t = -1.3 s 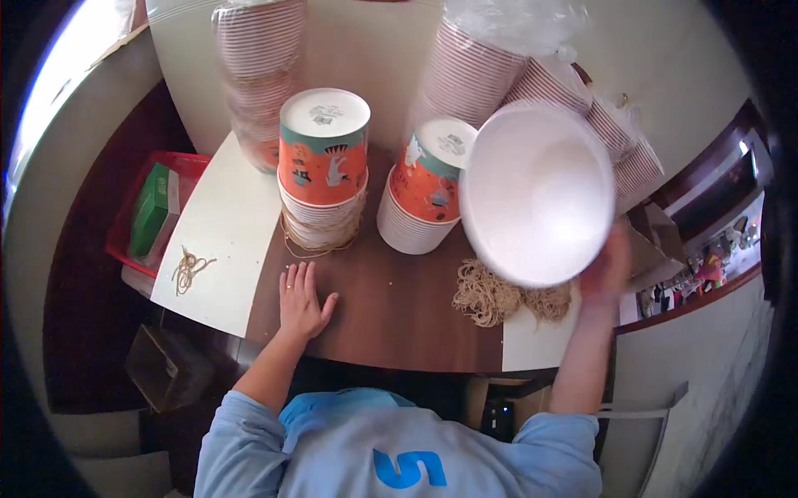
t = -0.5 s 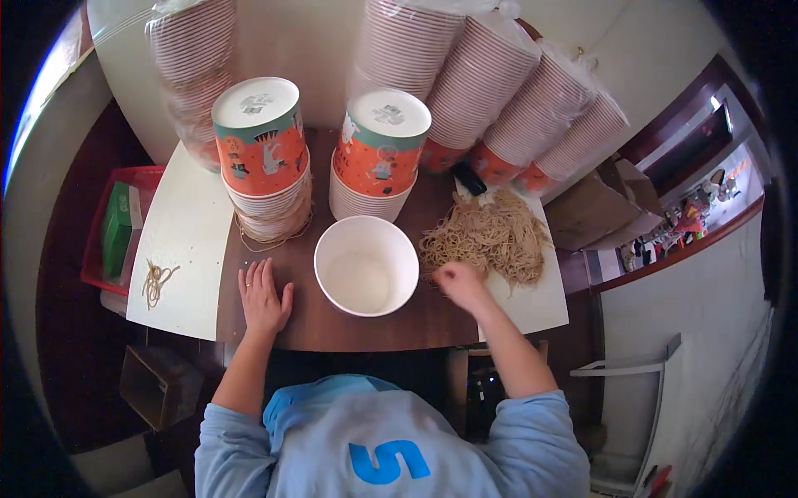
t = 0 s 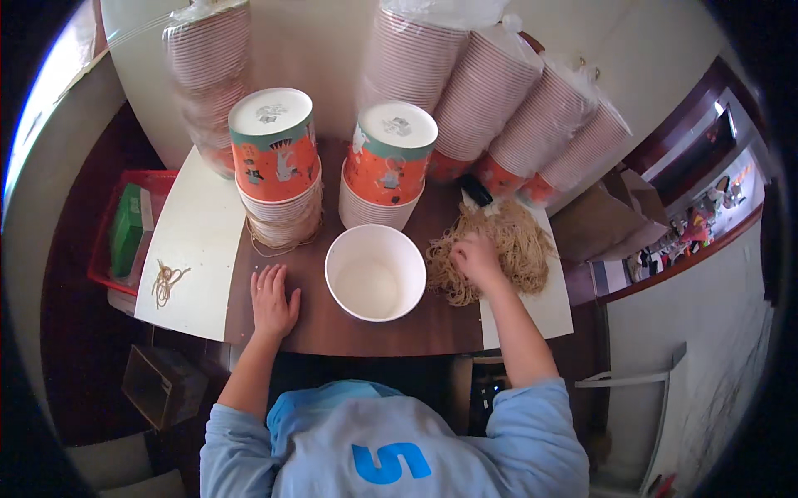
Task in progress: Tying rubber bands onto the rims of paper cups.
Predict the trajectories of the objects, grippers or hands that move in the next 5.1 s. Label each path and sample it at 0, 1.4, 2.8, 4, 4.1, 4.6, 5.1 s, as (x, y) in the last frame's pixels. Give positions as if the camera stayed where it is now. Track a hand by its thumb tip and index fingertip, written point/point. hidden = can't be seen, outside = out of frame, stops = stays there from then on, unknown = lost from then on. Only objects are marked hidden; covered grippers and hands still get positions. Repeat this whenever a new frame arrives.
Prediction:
tan string strand: hidden (352, 306) (376, 330) (358, 301) (357, 302) (373, 308) (373, 308)
left hand: (295, 291)/(281, 265) (230, 333)/(258, 350) (353, 361)/(362, 377) (316, 252)/(318, 246) (321, 251)/(324, 247) stops
right hand: (456, 252)/(456, 249) (477, 276)/(477, 273) (385, 352)/(385, 340) (346, 255)/(348, 255) stops

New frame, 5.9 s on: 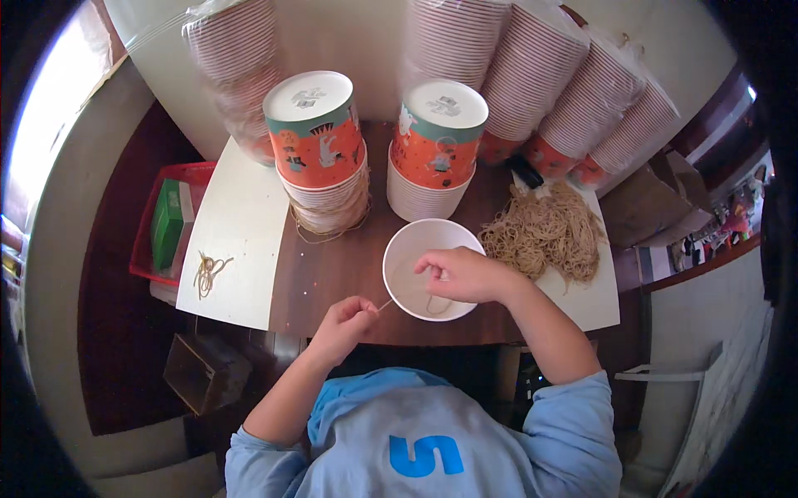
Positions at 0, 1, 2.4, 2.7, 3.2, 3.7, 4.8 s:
orange paper bucket with white interior: (431, 268) (354, 248) stops
tan string strand: (401, 294) (391, 314) (378, 296) (374, 302) stops
left hand: (374, 312)/(376, 318) (393, 347)/(388, 346) (373, 306)/(376, 308) (373, 310)/(375, 313) (375, 314)/(373, 312) (375, 319)/(368, 309) (365, 313)/(361, 310)
right hand: (431, 290)/(422, 276) (390, 337)/(390, 335) (381, 300)/(377, 297) (379, 300)/(371, 304) (386, 299)/(377, 303) stops

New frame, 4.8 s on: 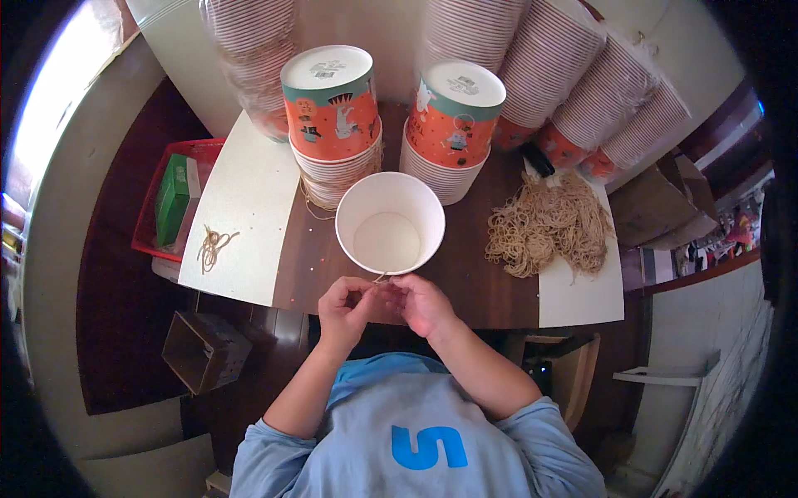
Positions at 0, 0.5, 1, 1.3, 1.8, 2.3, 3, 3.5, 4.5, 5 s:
orange paper bucket with white interior: (390, 223) (390, 223) (390, 223) (390, 223) (390, 223) (390, 223) (390, 223) (390, 223) (424, 251) (425, 247)
tan string strand: (380, 278) (380, 277) (380, 276) (385, 274) (384, 275) (387, 280) (389, 281) (383, 295) (373, 312) (388, 287)
left hand: (373, 290)/(369, 287) (371, 286)/(368, 285) (369, 284)/(370, 279) (383, 285)/(384, 280) (383, 284)/(386, 285) (373, 282)/(380, 288) (380, 291)/(385, 293) (376, 319)/(378, 319) (285, 339)/(287, 346) (377, 253)/(409, 279)
right hand: (396, 276)/(388, 276) (398, 282)/(404, 273) (388, 289)/(390, 285) (390, 292)/(394, 288) (395, 289)/(398, 286) (404, 287)/(404, 282) (406, 283)/(407, 278) (397, 306)/(391, 290) (479, 285)/(476, 279) (392, 298)/(383, 273)

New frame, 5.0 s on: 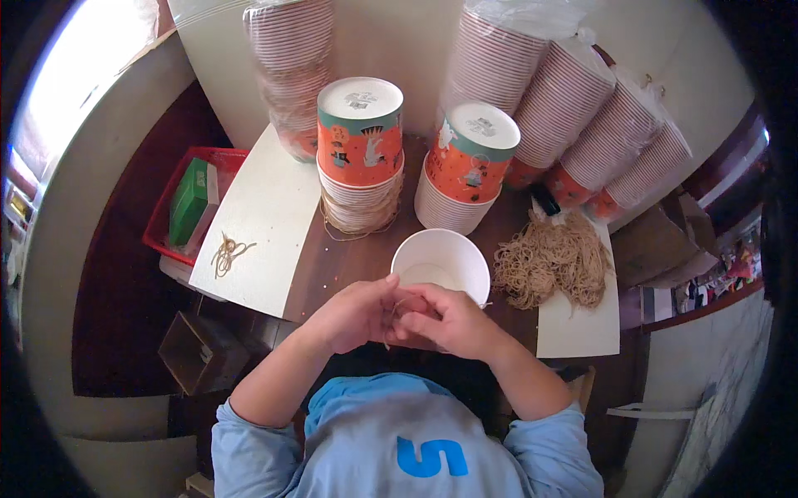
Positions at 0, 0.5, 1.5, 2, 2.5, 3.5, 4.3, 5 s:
orange paper bucket with white interior: (440, 268) (440, 268) (440, 268) (440, 268) (444, 277) (422, 321) (423, 326) (449, 303)
tan string strand: (401, 306) (435, 315) (415, 324) (421, 333) (481, 273) (447, 370) (451, 378) (493, 316)
left hand: (394, 274)/(421, 302) (398, 330)/(406, 342) (405, 320)/(414, 338) (408, 343)/(412, 335) (396, 265)/(389, 239) (392, 291)/(402, 277) (398, 292)/(389, 284) (382, 301)/(388, 296)
right hand: (405, 317)/(397, 294) (447, 302)/(446, 299) (423, 326)/(422, 320) (426, 335)/(425, 330) (473, 255)/(478, 253) (464, 313)/(469, 312) (463, 311)/(466, 310) (412, 298)/(413, 297)

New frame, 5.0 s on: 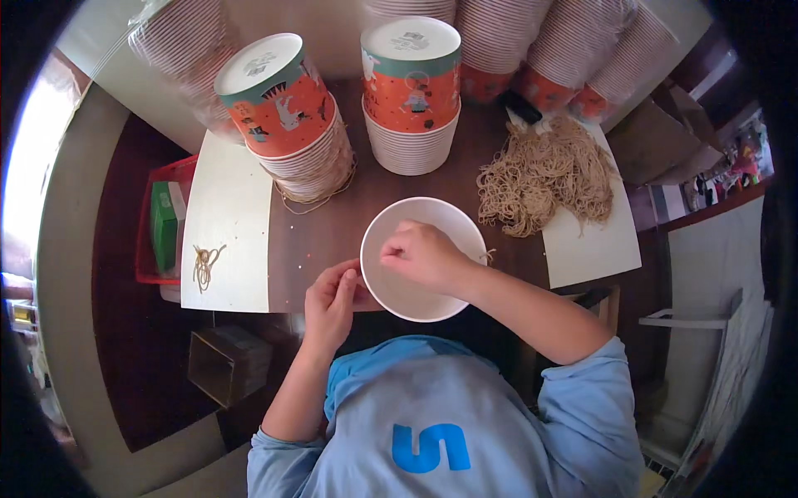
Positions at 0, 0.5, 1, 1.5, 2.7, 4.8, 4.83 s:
orange paper bucket with white interior: (423, 259) (421, 260) (425, 257) (423, 259) (423, 260) (348, 240) (348, 240)
tan string strand: (485, 258) (479, 258) (479, 251) (371, 293) (370, 278) (370, 294) (371, 294)
left hand: (353, 272)/(361, 263) (353, 265)/(359, 258) (360, 276)/(360, 265) (353, 299)/(358, 303) (362, 287)/(369, 287) (374, 307)/(368, 304) (374, 307)/(369, 304)
right hand: (385, 260)/(388, 257) (377, 257)/(379, 255) (376, 263)/(377, 261) (430, 271)/(428, 263) (389, 293)/(390, 287) (381, 295)/(377, 295) (382, 294)/(377, 297)

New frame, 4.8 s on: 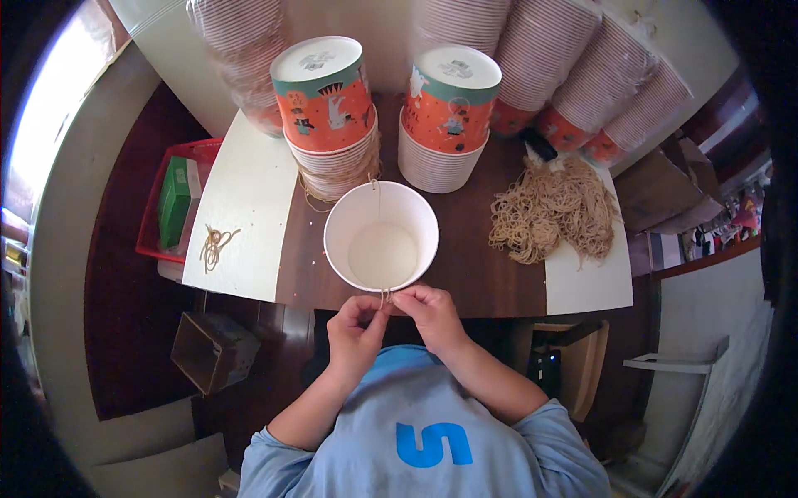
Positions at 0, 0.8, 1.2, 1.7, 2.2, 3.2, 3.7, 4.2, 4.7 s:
orange paper bucket with white interior: (382, 237) (382, 237) (382, 237) (382, 237) (382, 237) (371, 244) (381, 235) (331, 207) (307, 56)
tan string strand: (384, 296) (385, 304) (381, 302) (379, 298) (378, 297) (362, 301) (341, 275) (421, 257) hidden
left hand: (385, 309)/(381, 305) (381, 315)/(382, 304) (379, 311)/(378, 302) (371, 304)/(373, 303) (369, 302)/(373, 302) (335, 304)/(338, 310) (317, 289)/(326, 298) (283, 269)/(296, 216) (305, 99)/(268, 66)
right hand: (395, 297)/(389, 299) (393, 301)/(383, 305) (393, 296)/(381, 297) (396, 293)/(391, 292) (404, 293)/(411, 288) (381, 302)/(379, 297) (427, 228)/(439, 185) (429, 258)/(408, 203) (340, 79)/(361, 32)

